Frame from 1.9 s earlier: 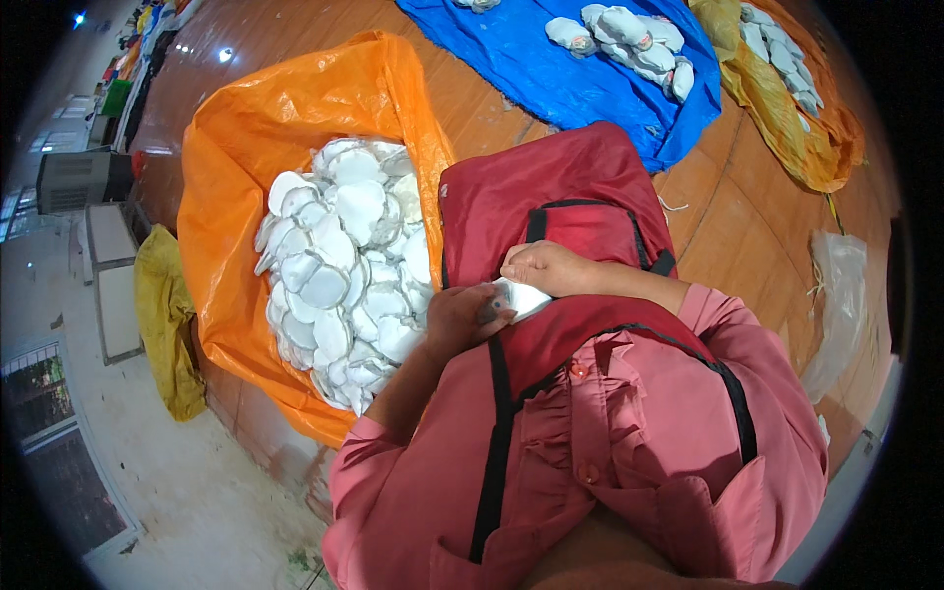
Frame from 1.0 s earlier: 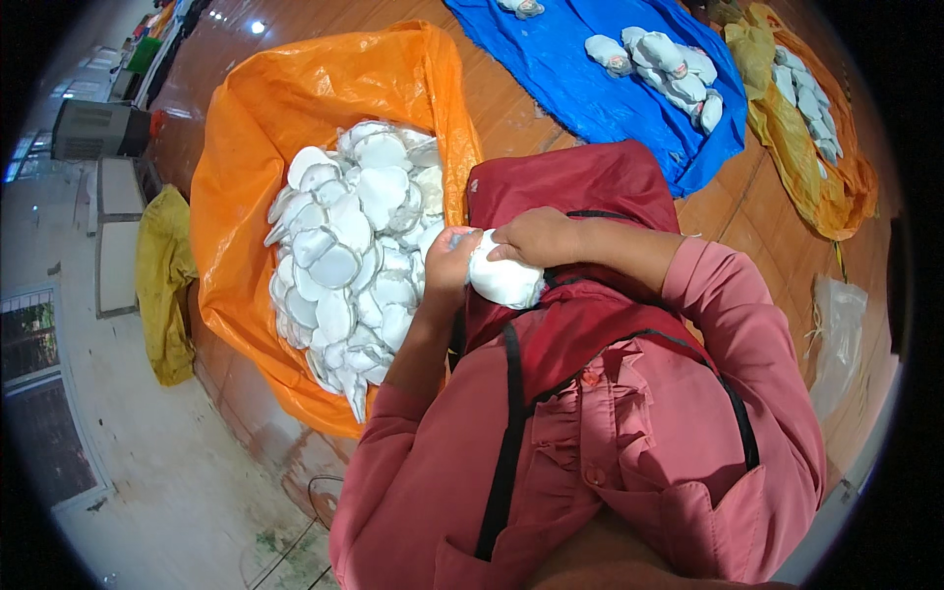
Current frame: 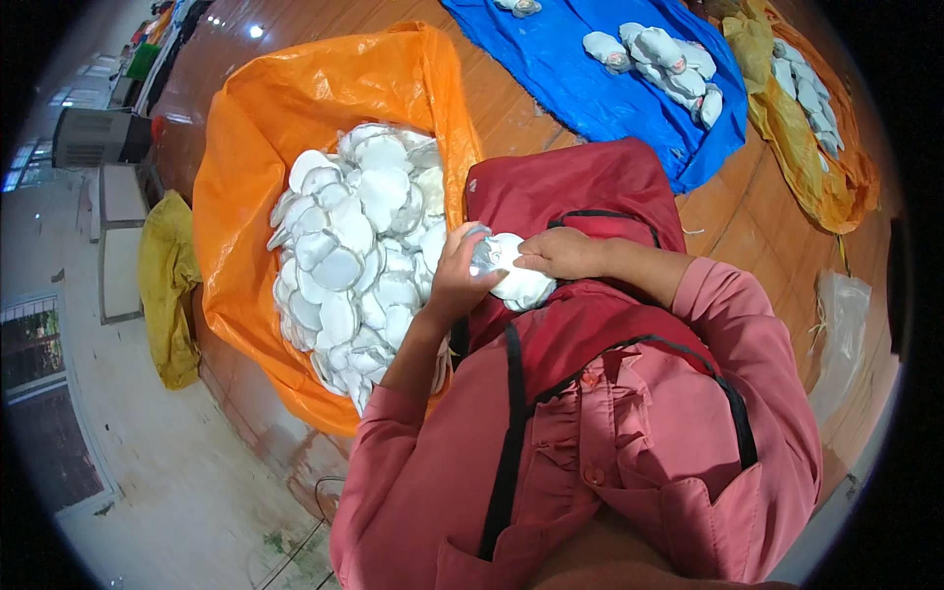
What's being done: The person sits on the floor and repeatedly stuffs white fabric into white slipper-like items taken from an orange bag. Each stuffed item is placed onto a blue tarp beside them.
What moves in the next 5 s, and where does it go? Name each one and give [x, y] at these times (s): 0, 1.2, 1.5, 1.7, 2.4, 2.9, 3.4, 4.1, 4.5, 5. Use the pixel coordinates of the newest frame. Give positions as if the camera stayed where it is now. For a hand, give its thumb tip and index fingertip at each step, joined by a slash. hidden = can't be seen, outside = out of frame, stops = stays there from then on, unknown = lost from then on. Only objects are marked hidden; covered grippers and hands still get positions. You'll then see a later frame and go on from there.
white plush fabric toy shell: [515, 271] [513, 283] [514, 282] [516, 284] [514, 260] [502, 245] [498, 238] [503, 253] [494, 261] [504, 269]
left hand: [502, 271]/[485, 233] [486, 251]/[476, 248] [481, 231]/[475, 242] [481, 236]/[478, 253] [485, 213]/[477, 216] [469, 188]/[460, 202] [465, 183]/[465, 197] [465, 202]/[466, 205] [487, 224]/[481, 240] [475, 246]/[470, 240]
right hand: [519, 266]/[531, 265] [484, 282]/[503, 274] [487, 271]/[508, 267] [500, 276]/[522, 273] [484, 254]/[514, 238] [479, 237]/[499, 232] [486, 225]/[500, 226] [495, 256]/[509, 253] [489, 264]/[499, 262] [491, 254]/[508, 236]

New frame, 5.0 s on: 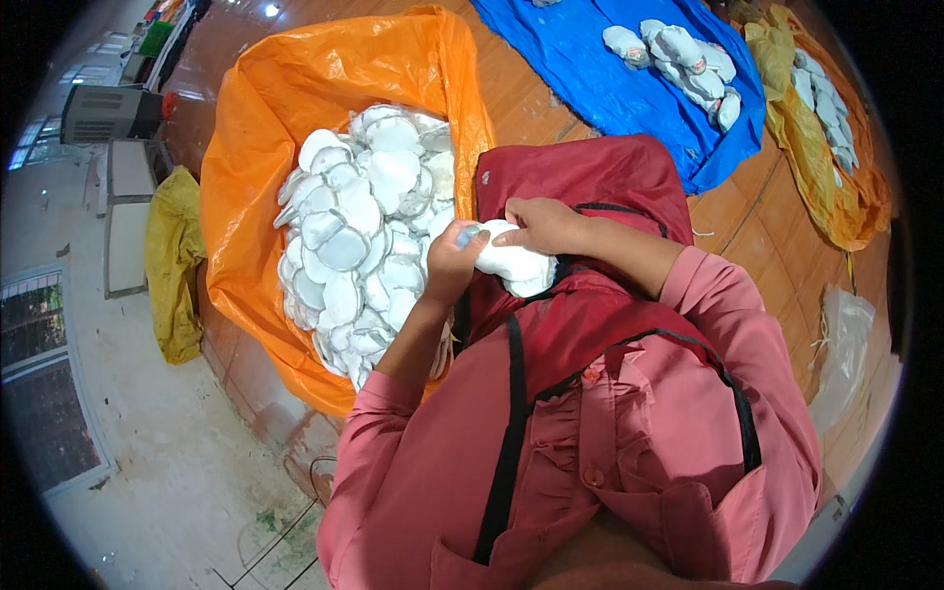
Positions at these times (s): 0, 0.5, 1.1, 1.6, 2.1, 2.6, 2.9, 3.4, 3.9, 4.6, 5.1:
white plush fabric toy shell: [510, 258] [517, 262] [530, 268] [531, 256] [534, 255] [527, 248] [520, 248] [522, 262] [525, 269] [531, 275] [543, 277]
left hand: [483, 233]/[478, 227] [488, 234]/[492, 233] [510, 254]/[502, 240] [515, 240]/[502, 224] [524, 239]/[505, 226] [533, 251]/[510, 225] [529, 252]/[505, 225] [530, 272]/[508, 255] [531, 269]/[494, 249] [528, 288]/[510, 255] [525, 291]/[511, 247]
right hand: [498, 242]/[516, 225] [515, 250]/[533, 249] [540, 256]/[558, 260] [526, 234]/[515, 215] [531, 216]/[522, 221] [537, 224]/[520, 213] [523, 228]/[508, 203] [524, 231]/[516, 227] [519, 242]/[511, 236] [530, 255]/[515, 253] [533, 249]/[528, 259]

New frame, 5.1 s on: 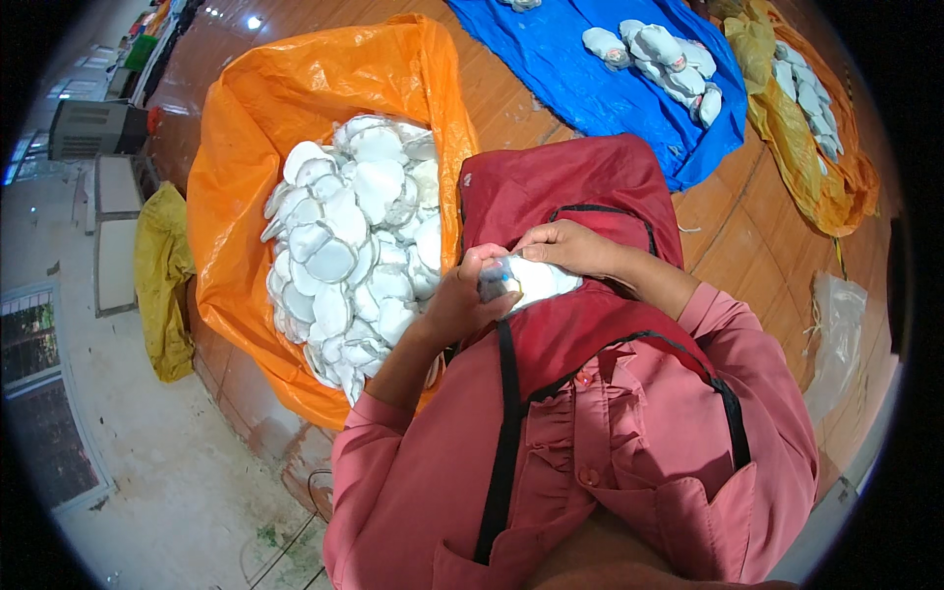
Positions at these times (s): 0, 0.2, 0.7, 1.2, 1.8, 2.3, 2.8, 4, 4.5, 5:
white plush fabric toy shell: [531, 280] [530, 281] [502, 256] [494, 262] [496, 266] [498, 258] [472, 246] [477, 281] [483, 282] [491, 274]
left hand: [514, 294]/[498, 252] [516, 299]/[500, 257] [480, 249]/[467, 243] [473, 246]/[468, 240] [481, 237]/[487, 241] [476, 224]/[477, 222] [478, 241]/[457, 217] [473, 248]/[483, 249] [475, 237]/[476, 239] [486, 254]/[472, 234]
right hand: [520, 253]/[515, 263] [518, 253]/[522, 268] [539, 217]/[540, 211] [490, 275]/[505, 256] [498, 266]/[508, 262] [501, 262]/[515, 260] [500, 268]/[501, 264] [511, 271]/[499, 244] [514, 281]/[498, 251] [513, 281]/[500, 246]

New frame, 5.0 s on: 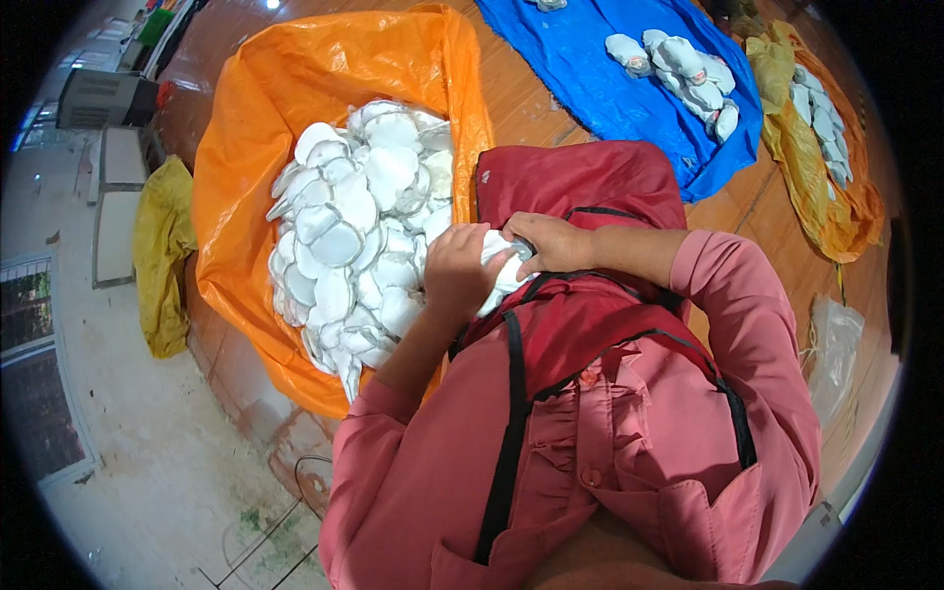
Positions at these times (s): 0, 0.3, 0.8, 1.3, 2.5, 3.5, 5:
white plush fabric toy shell: [501, 268] [501, 266] [496, 270] [498, 269] [497, 269] [545, 271] [531, 260]
left hand: [498, 248]/[486, 227] [492, 259]/[485, 237] [483, 259]/[485, 243] [483, 256]/[484, 233] [481, 281]/[469, 255] [541, 252]/[541, 268] [528, 264]/[513, 259]
right hand: [522, 278]/[512, 241] [516, 277]/[510, 242] [510, 271]/[499, 251] [501, 254]/[498, 247] [498, 255]/[497, 244] [524, 207]/[520, 204] [505, 226]/[488, 206]

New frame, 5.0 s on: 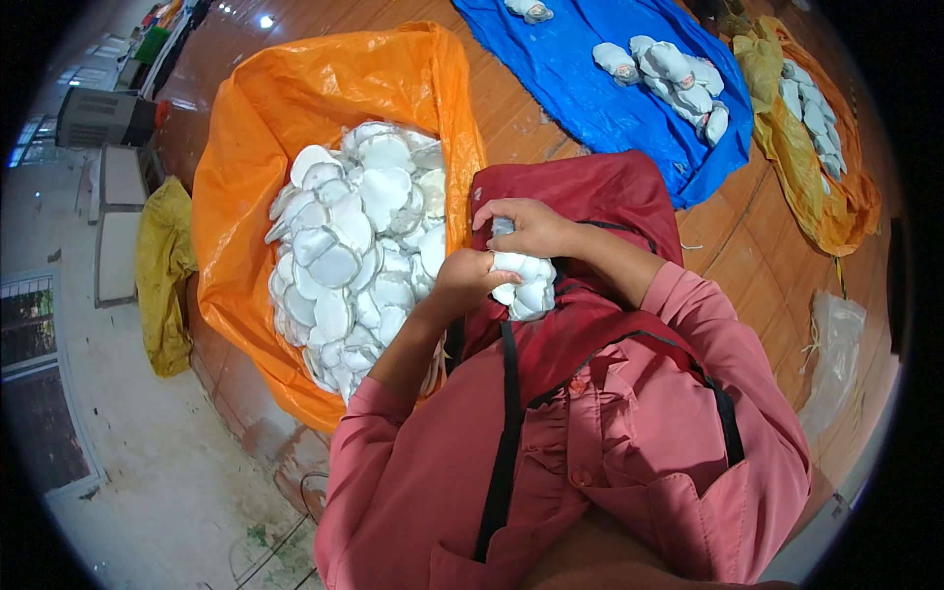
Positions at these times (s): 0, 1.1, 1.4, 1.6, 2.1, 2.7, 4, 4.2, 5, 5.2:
white plush fabric toy shell: [524, 277] [515, 280] [513, 283] [512, 282] [497, 285] [501, 282] [513, 286] [509, 285] [520, 297] [523, 302]
left hand: [520, 281]/[506, 276] [495, 274]/[481, 274] [499, 279]/[481, 248] [498, 278]/[484, 244] [481, 271]/[472, 254] [500, 274]/[483, 256] [497, 282]/[483, 264] [494, 286]/[479, 265] [513, 309]/[517, 301] [517, 338]/[527, 326]
right hand: [496, 244]/[479, 225] [486, 248]/[483, 240] [486, 248]/[482, 240] [486, 248]/[483, 240] [472, 248]/[472, 239] [476, 243]/[478, 241] [521, 283]/[489, 256] [515, 278]/[489, 253] [523, 294]/[509, 276] [531, 301]/[519, 288]

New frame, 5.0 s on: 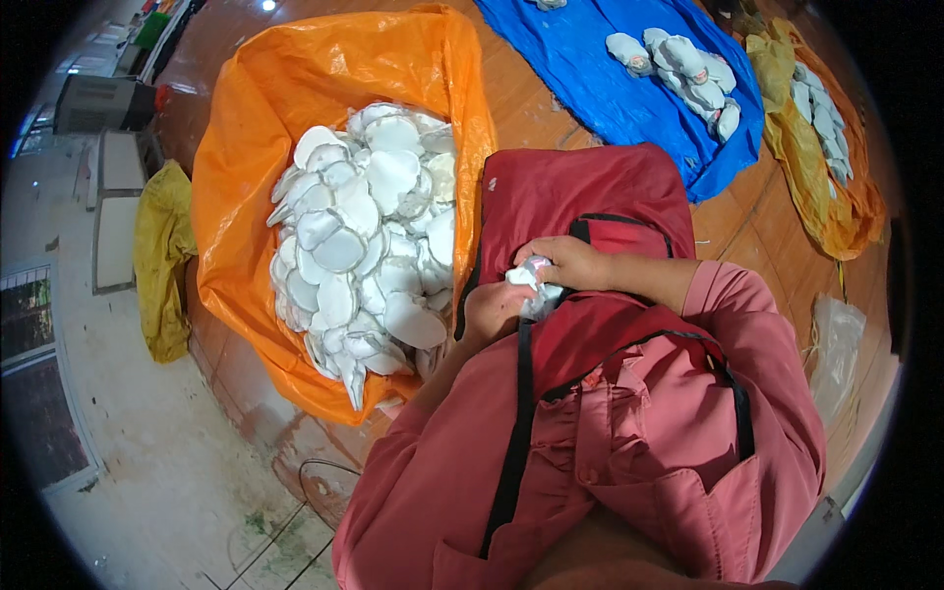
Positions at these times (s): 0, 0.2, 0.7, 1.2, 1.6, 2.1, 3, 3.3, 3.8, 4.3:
white plush fabric toy shell: [534, 286] [536, 291] [526, 266] [536, 281] [534, 284] [538, 283] [551, 277] [546, 273] [512, 296] [514, 285]
left hand: [526, 298]/[531, 290] [530, 327]/[541, 316] [531, 309]/[540, 300] [533, 306]/[544, 296] [531, 318]/[546, 309] [528, 324]/[546, 301] [526, 312]/[544, 299] [531, 297]/[531, 245] [504, 307]/[501, 242] [508, 302]/[498, 263]
right hand: [536, 283]/[522, 265] [545, 291]/[532, 277] [539, 250]/[520, 239] [515, 273]/[520, 261] [519, 269]/[526, 267] [523, 267]/[528, 267] [553, 296]/[543, 275] [552, 280]/[554, 273] [500, 298]/[503, 280] [506, 289]/[514, 285]

